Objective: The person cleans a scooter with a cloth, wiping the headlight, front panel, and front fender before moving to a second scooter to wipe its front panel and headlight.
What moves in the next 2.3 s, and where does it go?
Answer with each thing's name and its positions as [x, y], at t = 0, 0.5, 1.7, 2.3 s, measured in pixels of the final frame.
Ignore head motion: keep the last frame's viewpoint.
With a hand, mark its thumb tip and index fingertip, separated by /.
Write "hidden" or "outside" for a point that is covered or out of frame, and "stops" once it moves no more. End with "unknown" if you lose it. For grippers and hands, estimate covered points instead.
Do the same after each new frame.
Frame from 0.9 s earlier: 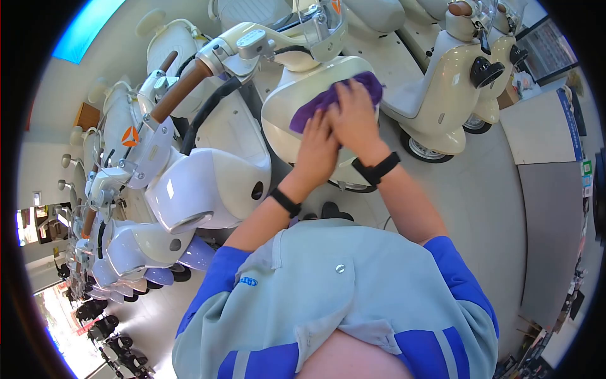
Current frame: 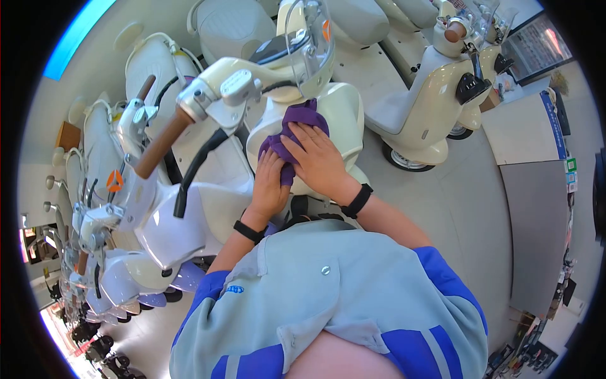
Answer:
purple cloth: [294, 135] [334, 105] [304, 136] [274, 159]
left hand: [290, 175]/[289, 155] [347, 140]/[354, 117] [324, 166]/[317, 136] [291, 190]/[282, 170]
right hand: [295, 162]/[287, 137] [351, 111]/[354, 91] [333, 140]/[325, 118] [278, 179]/[270, 176]

